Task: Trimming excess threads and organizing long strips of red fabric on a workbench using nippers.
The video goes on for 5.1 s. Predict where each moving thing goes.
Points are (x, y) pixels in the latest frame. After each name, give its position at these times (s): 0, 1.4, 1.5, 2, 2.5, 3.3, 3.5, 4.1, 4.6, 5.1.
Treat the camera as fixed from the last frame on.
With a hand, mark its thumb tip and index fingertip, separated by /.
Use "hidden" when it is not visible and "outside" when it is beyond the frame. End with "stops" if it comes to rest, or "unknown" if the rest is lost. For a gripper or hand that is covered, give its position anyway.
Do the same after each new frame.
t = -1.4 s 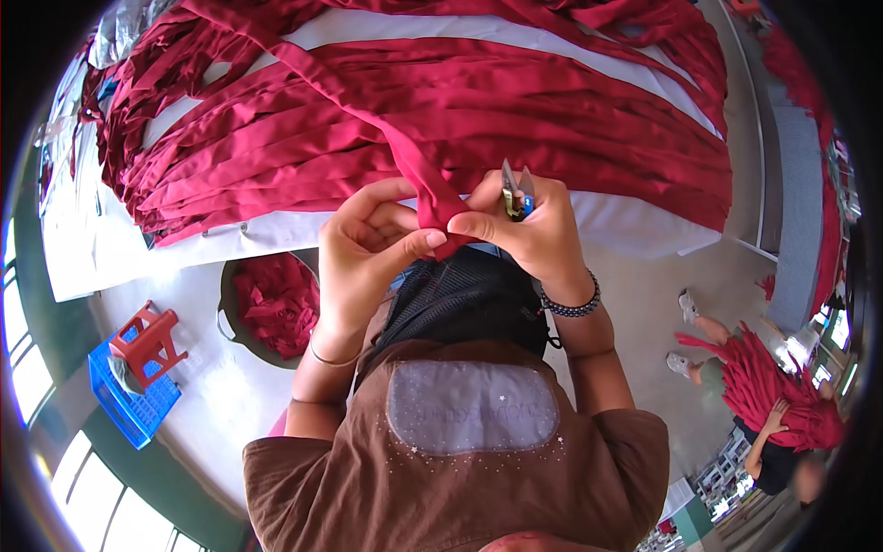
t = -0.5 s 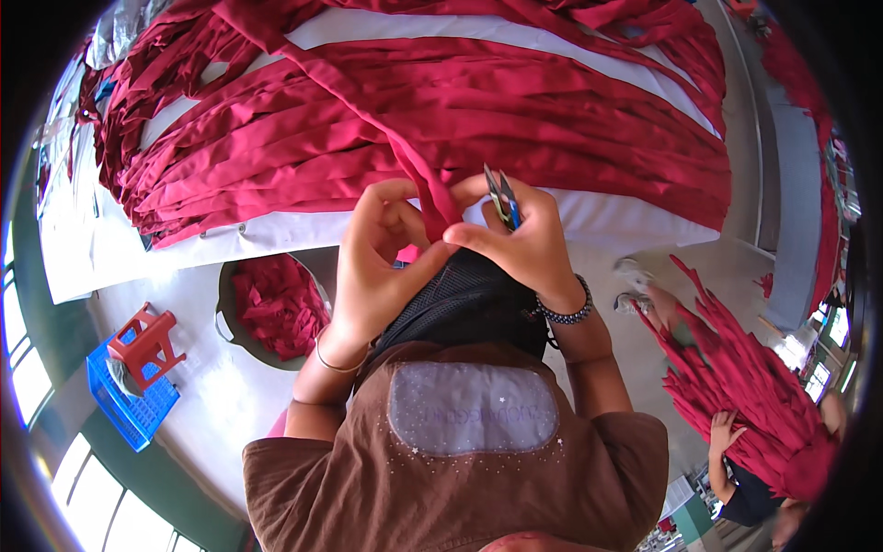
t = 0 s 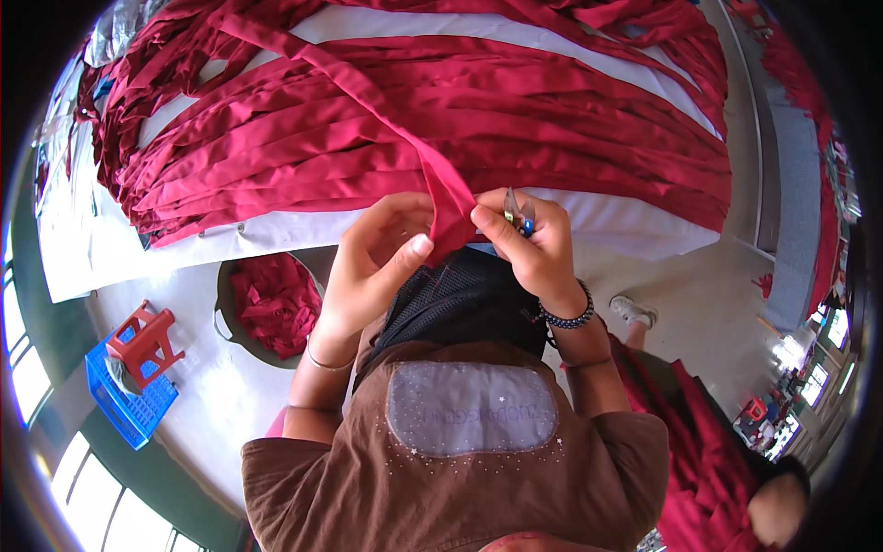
metal thread nippers with blue and yellow handles: (517, 215) (516, 209) (508, 224) (507, 220) (525, 155) (514, 240) (521, 189) (515, 244) (540, 187) (531, 226)
long red fabric strip: (450, 214) (451, 203) (445, 201) (440, 210) (464, 187) (439, 212) (457, 208) (445, 224) (463, 216) (453, 218)
left hand: (435, 240)/(431, 199) (443, 254)/(437, 194) (451, 237)/(442, 199) (426, 225)/(418, 195) (439, 259)/(420, 175) (437, 211)/(429, 191) (455, 244)/(446, 234) (429, 189)/(426, 171) (449, 249)/(458, 243) (446, 225)/(428, 198)
right hand: (477, 214)/(473, 215) (476, 208)/(474, 208) (470, 219)/(469, 211) (467, 224)/(467, 224) (464, 176)/(481, 179) (480, 237)/(471, 239) (465, 210)/(470, 187) (469, 244)/(475, 237) (479, 204)/(478, 186) (465, 228)/(480, 215)

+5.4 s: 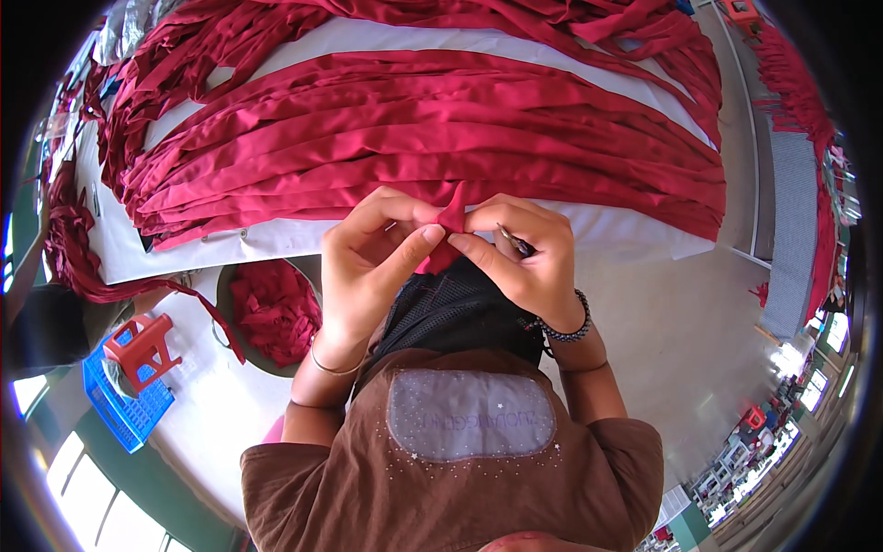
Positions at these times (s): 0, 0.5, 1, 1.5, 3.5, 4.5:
metal thread nippers with blue and yellow handles: (515, 241) (522, 223) (529, 247) (533, 253) hidden (592, 129)
long red fabric strip: (446, 237) (449, 249) (457, 241) (459, 236) (585, 363) (455, 285)
crumpled red fabric strip: hidden hidden hidden hidden (367, 246) (198, 330)
left hand: (437, 233)/(435, 215) (437, 241)/(435, 230) (456, 249)/(457, 240) (445, 247)/(455, 233) (454, 250)/(473, 228) (163, 354)/(158, 324)
right hand: (459, 242)/(470, 229) (462, 233)/(475, 232) (474, 227)/(482, 221) (468, 243)/(483, 229) (748, 448)/(757, 438) (573, 104)/(573, 115)

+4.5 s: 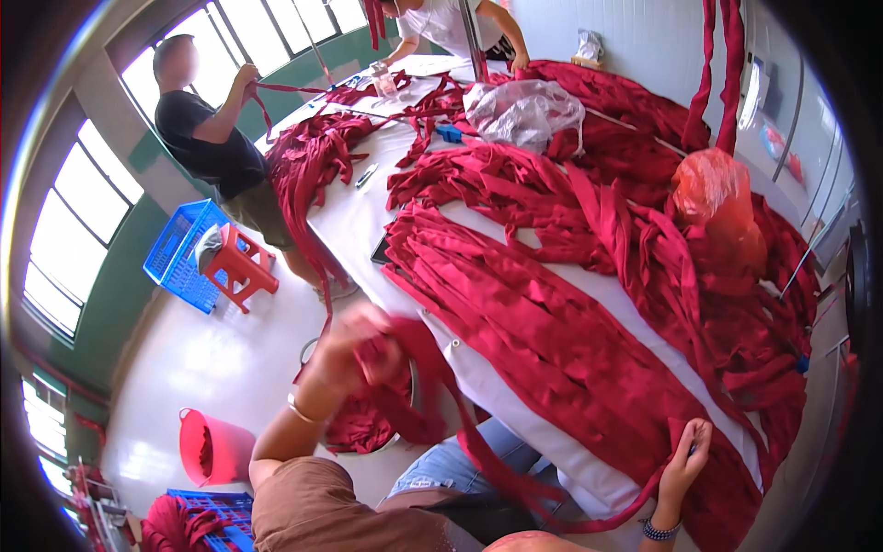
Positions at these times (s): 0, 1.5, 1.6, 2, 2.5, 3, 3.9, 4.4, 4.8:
metal thread nippers with blue and yellow handles: (693, 446) (683, 441) (683, 441) (682, 441) (682, 440) (682, 441) (709, 442) (702, 409) (693, 416)
long red fabric strip: (531, 497) (523, 498) (522, 498) (519, 497) (517, 496) (518, 493) (547, 496) (650, 457) (647, 454)
crumpled red fabric strip: (403, 352) (389, 328) (392, 337) (421, 353) (352, 177) hidden hidden hidden hidden
left hand: (364, 327)/(383, 311) (403, 308)/(408, 301) (410, 326)/(418, 316) (412, 354)/(428, 339) (295, 139)/(304, 131) (453, 294)/(459, 273) (669, 423)/(674, 391) (660, 377)/(666, 362) (653, 374)/(667, 347)

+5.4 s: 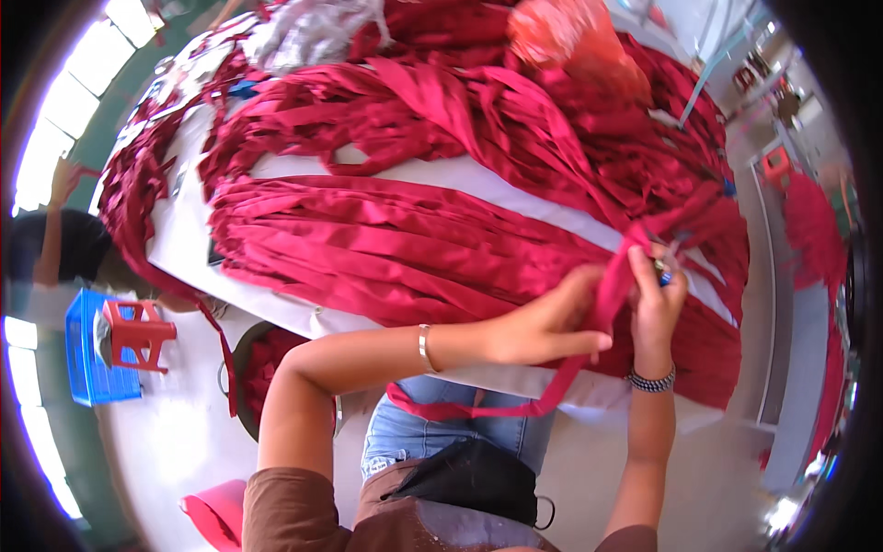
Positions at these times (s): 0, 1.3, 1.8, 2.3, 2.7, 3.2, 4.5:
metal thread nippers with blue and yellow handles: (661, 266) (590, 439) (768, 391) (738, 377) (709, 364) (667, 346) (759, 349)
long red fabric strip: (563, 379) (534, 451) (557, 421) (548, 281) (556, 318) (549, 339) (469, 296)
left hand: (603, 338)/(611, 285) (518, 446)/(509, 443) (399, 423)/(393, 399) (360, 251)/(356, 250) (403, 252)/(403, 244) (359, 311)/(365, 314) (198, 234)/(202, 227)
right hand: (636, 250)/(636, 251) (556, 444)/(558, 426) (755, 384)/(766, 364) (810, 325)/(813, 322) (742, 320)/(754, 313) (659, 328)/(660, 317) (754, 331)/(755, 325)

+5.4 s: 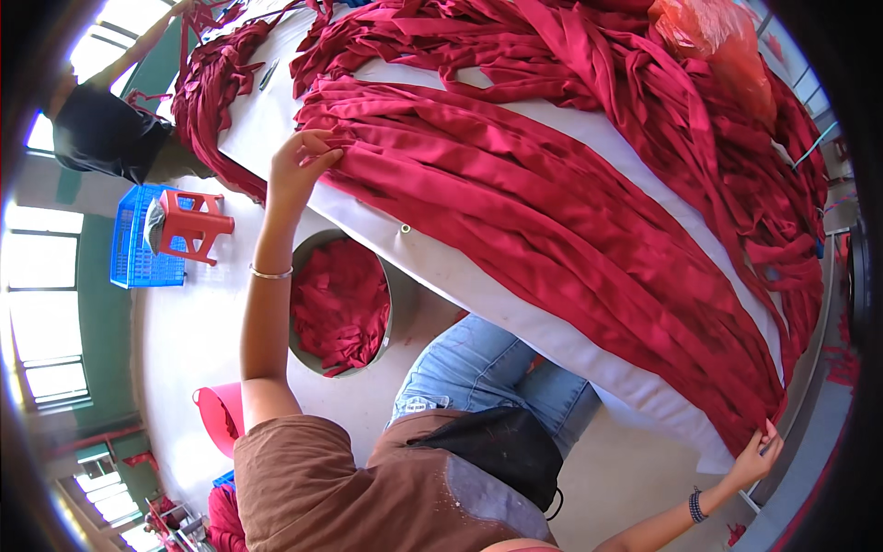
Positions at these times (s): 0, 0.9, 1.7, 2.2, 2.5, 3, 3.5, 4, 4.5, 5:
metal thread nippers with blue and yellow handles: (766, 444) (733, 442) (727, 413) (728, 413) (724, 419) (732, 412) (734, 408) (728, 426) (725, 432) (689, 453)
long red fabric strip: (566, 255) (537, 254) (520, 260) (520, 260) (520, 260) (520, 260) (520, 260) hidden hidden hidden
long red fabric strip: hidden hidden hidden hidden hidden hidden (713, 223) (713, 223) (712, 210) (539, 309)
left hand: (338, 153)/(327, 152) (318, 135)/(319, 123) (304, 148)/(291, 134) (287, 130)/(308, 107) (298, 162)/(313, 138) (322, 162)/(329, 142) (316, 150)/(318, 140) (317, 144)/(337, 109) (653, 63)/(667, 61) (542, 318)/(531, 320)
right hand: (764, 431)/(770, 421) (746, 421)/(757, 409) (737, 396)/(752, 378) (737, 395)/(754, 380) (736, 394)/(754, 381) (739, 391)/(757, 384) (741, 387)/(762, 388) (738, 402)/(756, 400) (732, 405)/(746, 405) (700, 423)/(689, 416)

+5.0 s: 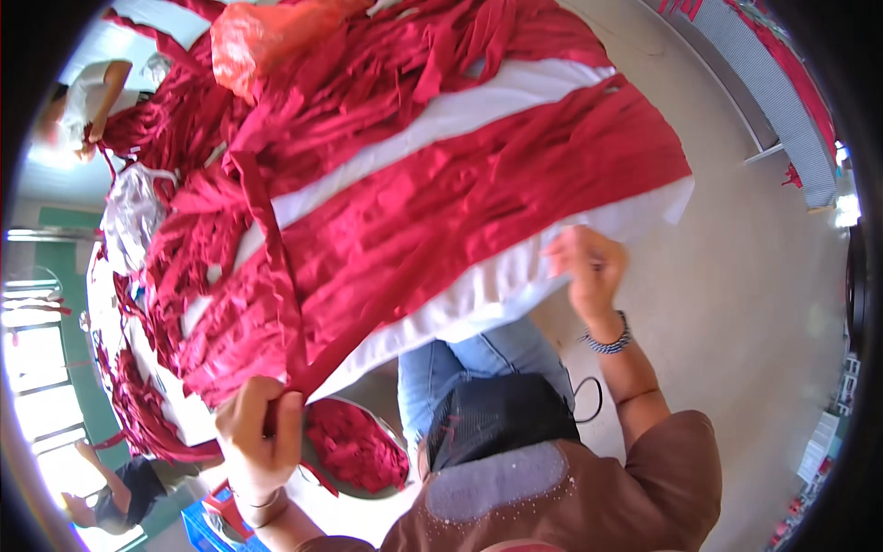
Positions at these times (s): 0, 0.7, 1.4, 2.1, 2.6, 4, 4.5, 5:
metal thread nippers with blue and yellow handles: (596, 262) (569, 263) hidden hidden (512, 248) (458, 301) (492, 269) (577, 213)
long red fabric strip: (297, 379) (402, 439) (495, 186) (442, 208) (427, 215) (410, 279) (435, 278) (483, 260)
left hand: (286, 390)/(277, 399) (406, 459)/(397, 449) (426, 429)/(413, 419) (398, 303)/(394, 291) (395, 232)/(389, 207) (401, 315)/(400, 291) (436, 349)/(414, 335) (405, 389)/(389, 372)
right hand: (563, 238)/(552, 247) (510, 268)/(538, 280) (445, 48)/(501, 84) (463, 41)/(510, 83) (450, 257)/(450, 240) (417, 316)/(426, 304) (413, 299)/(437, 280) (500, 204)/(519, 180)

